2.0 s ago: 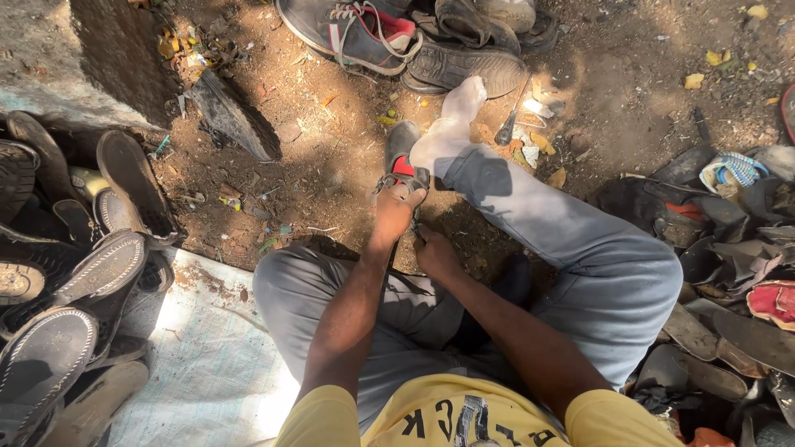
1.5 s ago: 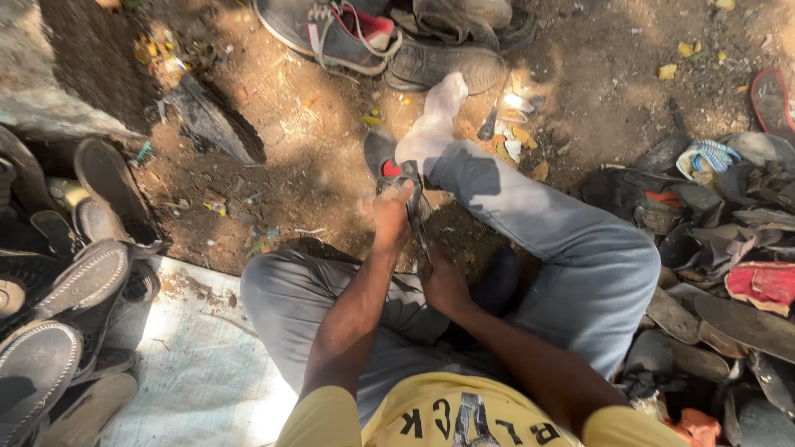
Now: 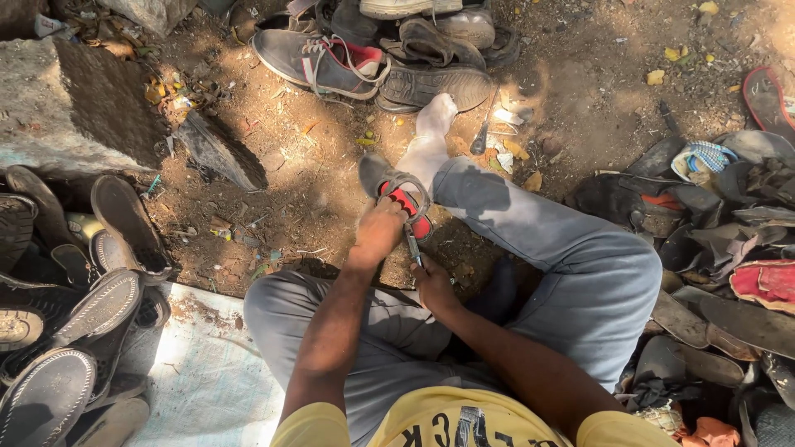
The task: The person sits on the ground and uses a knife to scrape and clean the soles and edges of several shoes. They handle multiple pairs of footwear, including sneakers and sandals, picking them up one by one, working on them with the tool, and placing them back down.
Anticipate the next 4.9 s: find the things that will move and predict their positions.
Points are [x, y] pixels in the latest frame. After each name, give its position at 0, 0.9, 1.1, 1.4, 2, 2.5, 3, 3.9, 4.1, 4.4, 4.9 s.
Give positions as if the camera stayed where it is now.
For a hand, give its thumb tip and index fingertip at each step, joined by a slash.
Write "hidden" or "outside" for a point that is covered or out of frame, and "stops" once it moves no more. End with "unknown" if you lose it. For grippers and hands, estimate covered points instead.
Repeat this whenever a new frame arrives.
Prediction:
dark shoe with stitched sole: [394, 196] [371, 221] [371, 219] [371, 220] [371, 214] [383, 192] [387, 197] [383, 201] [373, 201] [383, 202] [358, 194]
red insole: [407, 209] [405, 202] [404, 205] [401, 198] [396, 202] [391, 183] [392, 184] [397, 197] [393, 203] [399, 204] [388, 196]
knife with blue handle: [414, 248] [403, 234] [403, 251] [397, 243] [396, 253] [414, 233] [414, 231] [401, 265] [405, 273] [450, 183] [515, 176]
left hand: [399, 225]/[402, 221] [395, 210]/[392, 209] [388, 206]/[386, 207] [386, 201]/[386, 203] [367, 196]/[372, 197] [401, 196]/[389, 186] [402, 233]/[394, 221] [389, 221]/[386, 217] [381, 214]/[380, 216] [385, 212]/[382, 217] [371, 210]/[356, 205]
right hand: [413, 267]/[408, 264] [404, 246]/[407, 235] [406, 275]/[408, 259] [401, 253]/[406, 236] [403, 267]/[401, 252] [420, 246]/[421, 230] [418, 243]/[419, 229] [397, 271]/[402, 266] [406, 286]/[407, 268] [452, 196]/[443, 186] [460, 272]/[455, 252]

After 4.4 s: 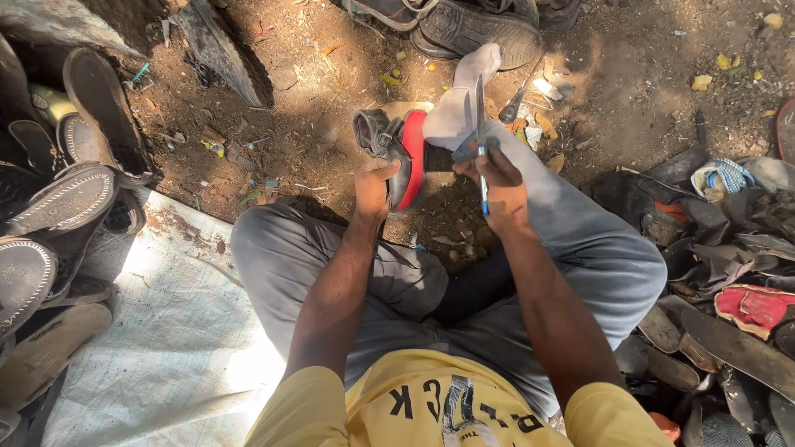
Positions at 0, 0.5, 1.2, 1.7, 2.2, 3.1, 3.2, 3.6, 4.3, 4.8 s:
dark shoe with stitched sole: [395, 151] [370, 137] [359, 153] [373, 165] [371, 151] [370, 151] [371, 151] [370, 168] [372, 175] [376, 193]
red insole: [412, 156] [403, 145] [398, 157] [403, 159] [410, 137] [415, 128] [417, 125] [411, 131] [416, 130] [410, 137]
knife with blue handle: [481, 143] [550, 149] [643, 157] [592, 212] [438, 180] [397, 151] [390, 145] [400, 185] [392, 179] [397, 189]
left hand: [395, 162]/[391, 167] [382, 157]/[366, 149] [367, 175]/[326, 158] [376, 177]/[368, 172] [389, 163]/[375, 159] [379, 159]/[376, 156] [377, 156]/[373, 158] [362, 165]/[359, 173] [367, 180]/[358, 184] [379, 219]/[375, 215]
right hand: [481, 158]/[472, 145] [463, 238]/[461, 217] [614, 171]/[630, 171] [584, 213]/[581, 210] [442, 203]/[441, 182] [416, 172]/[406, 151] [411, 170]/[401, 151] [423, 206]/[410, 193] [416, 205]/[399, 178] [432, 207]/[407, 184]

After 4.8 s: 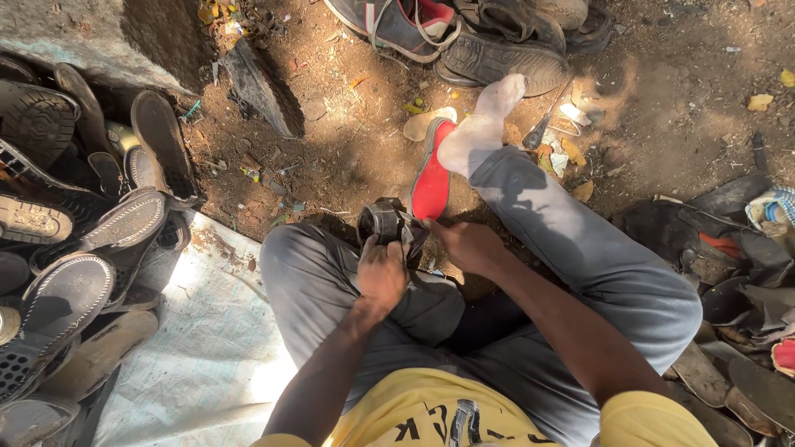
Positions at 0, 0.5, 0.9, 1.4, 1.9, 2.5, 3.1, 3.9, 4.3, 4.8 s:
dark shoe with stitched sole: [396, 225] [394, 235] [396, 231] [387, 228] [388, 213] [402, 219] [398, 229] [409, 217] [419, 196] [421, 185]
red insole: [432, 174] [432, 174] [432, 174] [416, 167] [415, 160] [428, 162] [428, 162] [429, 161] [387, 141] [408, 214]
knife with blue handle: [416, 222] [412, 221] [408, 220] [459, 217] [434, 213] [433, 207] [406, 207] [446, 209] [435, 202] [450, 215]
left hand: [398, 250]/[394, 246] [404, 264]/[401, 259] [401, 275]/[404, 262] [365, 238]/[367, 246] [395, 197]/[378, 191] [408, 220]/[396, 214] [396, 234]/[391, 234] [418, 192]/[406, 177] [391, 185]/[383, 183] [373, 226]/[367, 219]
right hand: [450, 241]/[426, 218] [515, 277]/[493, 249] [440, 235]/[418, 219] [483, 248]/[468, 223] [446, 240]/[441, 215] [449, 232]/[444, 211] [438, 239]/[426, 222] [451, 225]/[450, 217] [446, 224]/[447, 203] [452, 230]/[454, 207]

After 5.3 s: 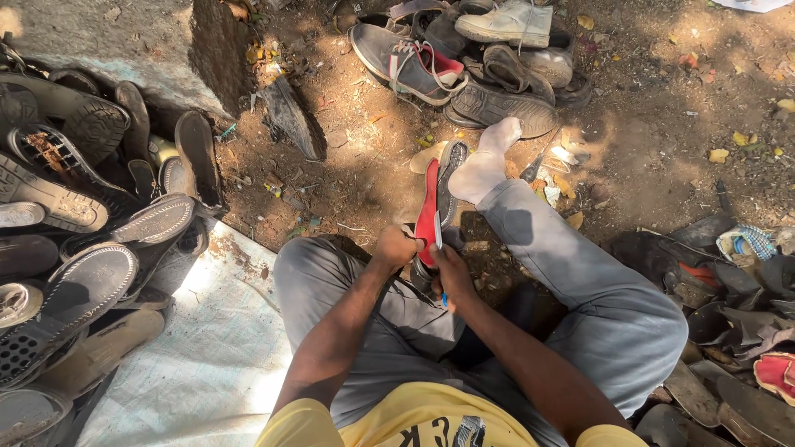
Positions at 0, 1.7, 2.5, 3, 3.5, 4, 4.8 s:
dark shoe with stitched sole: [437, 223] [66, 129] hidden hidden hidden hidden hidden
knife with blue handle: [440, 245] [585, 217] [478, 228] [491, 229] [470, 234] [456, 244] [444, 217]
dusty grey laced sneaker: [292, 118] [292, 118] [339, 152] [409, 185] [421, 201] [421, 193] [430, 185]
left hand: [424, 249]/[417, 246] [137, 183]/[139, 175] [372, 172]/[356, 162] [391, 179]/[388, 170] [400, 213]/[392, 217] [402, 200]/[397, 204] [411, 206]/[410, 207]
right hand: [433, 246]/[428, 251] [556, 227]/[567, 211] [471, 250]/[479, 234] [484, 254]/[490, 239] [472, 259]/[477, 238] [462, 271]/[466, 247] [457, 246]/[457, 233]

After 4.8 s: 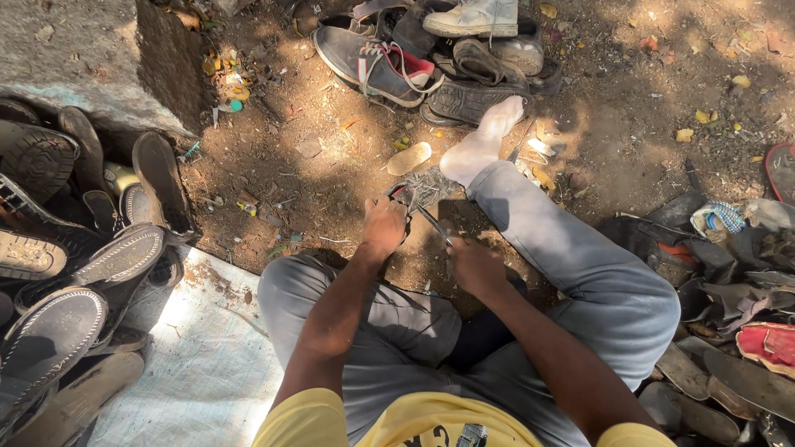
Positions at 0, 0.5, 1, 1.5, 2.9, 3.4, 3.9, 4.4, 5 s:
knife with blue handle: [436, 226] [426, 218] [412, 219] [413, 220] [400, 246] [407, 263] [435, 279] [438, 275] [456, 227]
dusty grey laced sneaker: [417, 194] [413, 196] [412, 196] [410, 194] [413, 199] [422, 200] [446, 208] [451, 213] [423, 174]
left hand: [400, 216]/[399, 217] [401, 225]/[400, 223] [402, 236]/[400, 220] [394, 217]/[397, 214] [401, 213]/[402, 212] [413, 219]/[416, 215] [444, 237]/[447, 233] [425, 258]/[435, 252] [447, 218]/[447, 210]
right hand: [452, 254]/[450, 241] [426, 231]/[429, 226] [420, 237]/[421, 231] [419, 244]/[419, 231] [396, 255]/[399, 248] [401, 279]/[407, 261] [426, 295]/[427, 290] [432, 284]/[437, 266] [457, 236]/[458, 231]

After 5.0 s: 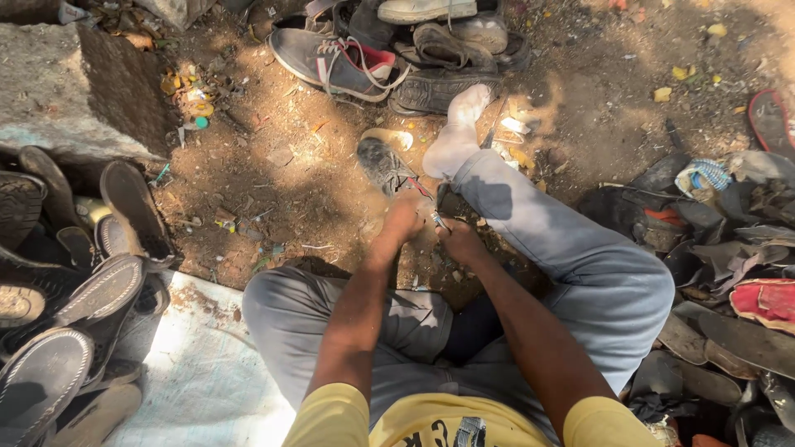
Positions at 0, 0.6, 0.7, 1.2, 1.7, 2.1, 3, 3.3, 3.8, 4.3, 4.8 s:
knife with blue handle: [439, 221] [435, 216] [433, 214] [431, 214] [435, 221] [439, 219] [433, 205] [427, 218] [423, 223] [429, 226] [420, 212]
dusty grey laced sneaker: [393, 174] [385, 166] [381, 168] [375, 170] [368, 183] [368, 185] [367, 186] [367, 188] [367, 186] [376, 212] [376, 208]
left hand: [428, 213]/[427, 205] [424, 197]/[423, 190] [423, 197]/[422, 188] [422, 190]/[420, 183] [425, 184]/[421, 176] [426, 187]/[425, 179] [413, 182]/[410, 172] [408, 181]/[409, 174] [408, 170]/[406, 165] [412, 210]/[409, 204] [408, 201]/[407, 197]
right hand: [440, 230]/[441, 224] [436, 236]/[441, 217] [435, 230]/[439, 211] [432, 233]/[438, 215] [438, 240]/[443, 222] [441, 236]/[445, 218] [433, 217]/[437, 201] [430, 234]/[436, 216] [427, 242]/[430, 224] [431, 242]/[436, 234] [420, 225]/[421, 212]

